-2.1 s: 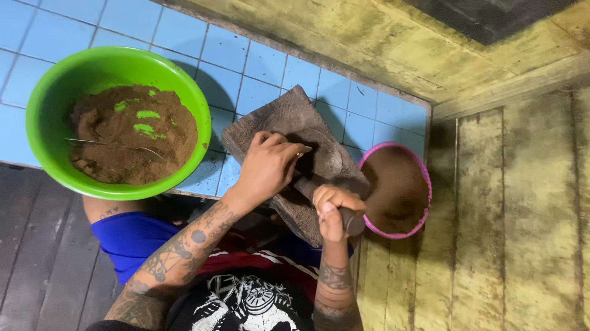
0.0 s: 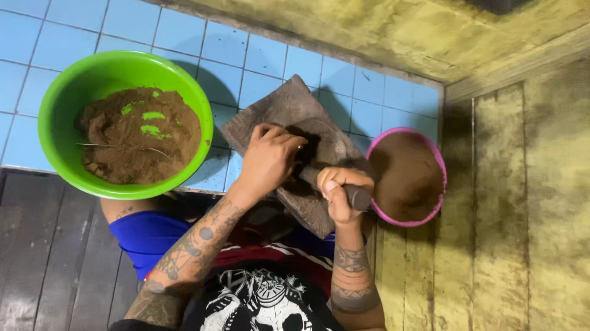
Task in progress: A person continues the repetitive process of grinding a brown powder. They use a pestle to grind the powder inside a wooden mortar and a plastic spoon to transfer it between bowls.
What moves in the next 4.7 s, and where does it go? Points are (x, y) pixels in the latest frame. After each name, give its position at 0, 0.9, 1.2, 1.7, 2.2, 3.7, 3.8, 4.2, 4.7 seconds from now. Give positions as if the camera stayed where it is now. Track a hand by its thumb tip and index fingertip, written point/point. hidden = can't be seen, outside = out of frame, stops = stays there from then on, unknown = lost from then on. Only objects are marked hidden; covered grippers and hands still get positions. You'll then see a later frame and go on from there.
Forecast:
dark wooden pestle: (331, 186) (326, 178) (345, 194) (356, 200) (352, 204) (328, 174) (329, 178) (380, 218) (322, 164)
small plastic spoon: (301, 147) (299, 140) (299, 139) (300, 138) (301, 147) (302, 137) (301, 141) (303, 151) (307, 132)
left hand: (292, 151)/(303, 142) (295, 140)/(302, 137) (295, 154)/(300, 152) (296, 143)/(305, 139) (294, 156)/(297, 152) (302, 137)/(304, 137) (303, 142)/(303, 142) (295, 156)/(297, 157) (298, 138)/(305, 137)
right hand: (326, 179)/(332, 195) (317, 176)/(325, 191) (346, 198)/(347, 212) (358, 218)/(361, 232) (353, 205)/(349, 215) (317, 173)/(327, 187) (322, 174)/(329, 192) (397, 248)/(392, 254) (308, 158)/(314, 175)

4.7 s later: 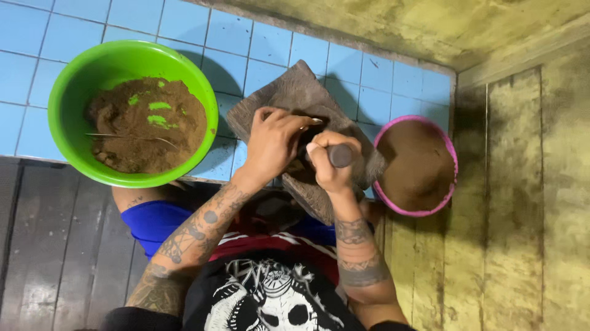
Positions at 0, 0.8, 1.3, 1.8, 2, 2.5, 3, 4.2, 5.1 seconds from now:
dark wooden pestle: (326, 154) (353, 184) (358, 192) (340, 167) (339, 176) (363, 188) (359, 202) (372, 207) (377, 200)
small plastic spoon: (311, 122) (305, 125) (307, 147) (308, 126) (305, 140) (307, 130) (306, 142) (306, 137) (309, 119)
left hand: (302, 129)/(309, 128) (300, 129)/(306, 129) (300, 150)/(302, 152) (304, 131)/(309, 129) (302, 142)/(305, 141) (302, 134)/(305, 130) (303, 145)/(304, 145) (303, 138)/(305, 134) (298, 129)/(305, 124)
right hand: (312, 149)/(318, 165) (351, 195)/(354, 208) (358, 201)/(362, 213) (339, 163)/(345, 179) (339, 176)/(343, 190) (373, 207)/(379, 217) (362, 210)/(354, 213) (383, 248)/(381, 254) (391, 221)/(381, 229)

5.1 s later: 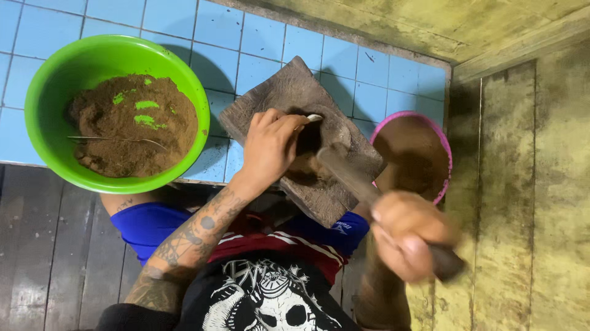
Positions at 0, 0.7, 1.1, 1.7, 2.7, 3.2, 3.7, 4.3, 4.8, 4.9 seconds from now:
dark wooden pestle: (383, 207) (376, 210) (327, 169) (377, 211) (344, 184) (354, 201) (332, 172) (369, 217) (342, 185) (359, 195)
small plastic spoon: (310, 119) (303, 149) (305, 126) (302, 147) (307, 123) (301, 146) (302, 133) (307, 139) stops
left hand: (299, 129)/(305, 124) (299, 155)/(301, 142) (296, 128)/(305, 125) (295, 146)/(298, 138) (298, 134)/(305, 130) (295, 150)/(296, 152) (299, 134)/(305, 131) (301, 141)/(305, 140) (296, 144)/(298, 142) (296, 153)/(298, 146)
right hand: (398, 231)/(387, 237) (387, 242)/(387, 250) (314, 159)/(323, 181) (386, 244)/(382, 248) (346, 191)/(351, 208) (360, 210)/(355, 220) (321, 164)/(328, 183) (372, 250)/(369, 253) (337, 188)/(338, 202) (362, 204)/(359, 215)

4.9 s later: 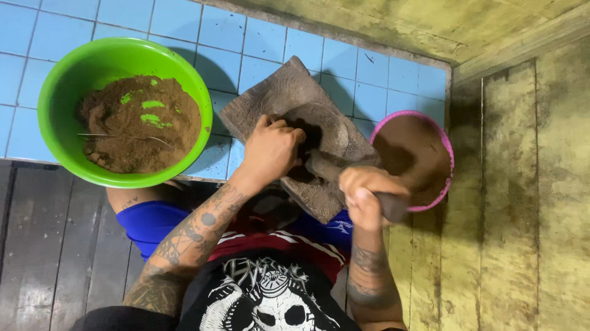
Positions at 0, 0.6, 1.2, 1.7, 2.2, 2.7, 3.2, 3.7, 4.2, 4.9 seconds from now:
dark wooden pestle: (353, 184) (334, 166) (386, 192) (347, 168) (338, 169) (369, 189) (326, 168) (385, 203) (339, 174) (337, 174)
small plastic spoon: (303, 129) (303, 125) (306, 134) (301, 124) (296, 113) (302, 143) (303, 121) (302, 146) (295, 125) (296, 125)
left hand: (295, 149)/(296, 143) (297, 128)/(301, 128) (302, 137)/(302, 135) (297, 140)/(297, 141) (284, 119)/(290, 114) (298, 139)/(296, 140) (295, 124)/(300, 121) (297, 142)/(298, 142) (293, 124)/(298, 124) (291, 128)/(295, 125)
right hand: (356, 191)/(354, 203) (326, 162)/(330, 180) (397, 227)/(396, 234) (347, 175)/(351, 185) (347, 185)/(351, 195) (366, 207)/(379, 218) (313, 166)/(321, 183) (395, 224)/(390, 232) (330, 175)/(334, 189) (347, 189)/(350, 201)

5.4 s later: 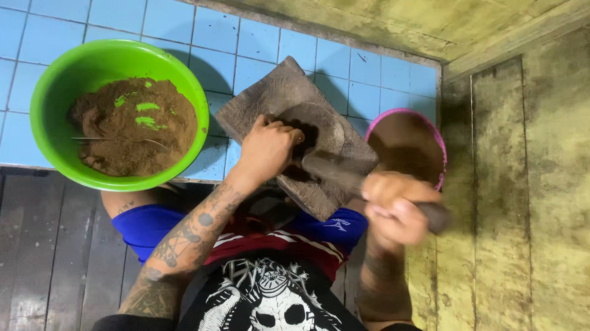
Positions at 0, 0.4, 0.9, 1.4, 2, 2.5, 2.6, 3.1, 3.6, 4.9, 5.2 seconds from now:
dark wooden pestle: (371, 188) (325, 169) (379, 200) (330, 173) (328, 160) (360, 179) (375, 182) (329, 163) (362, 178) (328, 175) (370, 183)
small plastic spoon: (299, 140) (295, 126) (304, 138) (297, 137) (302, 123) (304, 131) (304, 130) (297, 127) (302, 122) (298, 130) (297, 146)
left hand: (294, 140)/(296, 143) (294, 129)/(299, 127) (297, 139)/(301, 144) (298, 139)/(297, 137) (297, 132)/(301, 126) (298, 148)/(299, 144) (298, 149)/(297, 146) (295, 130)/(298, 127) (300, 128)/(305, 123) (297, 129)/(299, 132) (293, 142)/(293, 143)
right hand: (391, 210)/(383, 219) (312, 169)/(316, 183) (383, 226)/(381, 237) (316, 171)/(322, 186) (325, 161)/(330, 175) (361, 189)/(364, 197) (389, 204)/(385, 213) (316, 164)/(325, 180) (372, 199)/(370, 210) (312, 179)/(320, 193) (384, 211)/(378, 216)

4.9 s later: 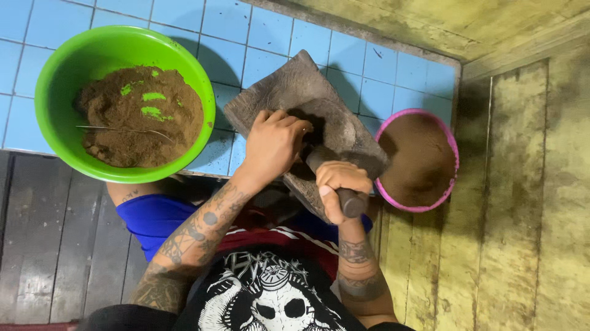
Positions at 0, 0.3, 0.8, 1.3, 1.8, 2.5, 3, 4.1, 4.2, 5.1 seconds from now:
dark wooden pestle: (334, 181) (377, 194) (339, 161) (357, 186) (364, 191) (393, 215) (332, 184) (351, 184) (368, 191) (367, 187)
small plastic spoon: (305, 131) (303, 146) (308, 112) (307, 133) (306, 129) (305, 151) (305, 133) hidden hidden (304, 143)
left hand: (304, 130)/(306, 133) (299, 143)/(299, 144) (303, 122)/(306, 122) (300, 130)/(304, 129) (298, 128)/(301, 127) (296, 145)/(301, 144) (301, 135)/(304, 134) (304, 135)/(306, 138) (306, 140)/(305, 143) (301, 140)/(298, 140)
right hand: (317, 184)/(325, 198) (391, 226)/(384, 230) (337, 164)/(340, 178) (351, 193)/(355, 205) (360, 204)/(363, 215) (414, 250)/(410, 251) (321, 186)/(325, 200) (354, 190)/(353, 202) (371, 200)/(369, 209) (371, 193)/(371, 204)

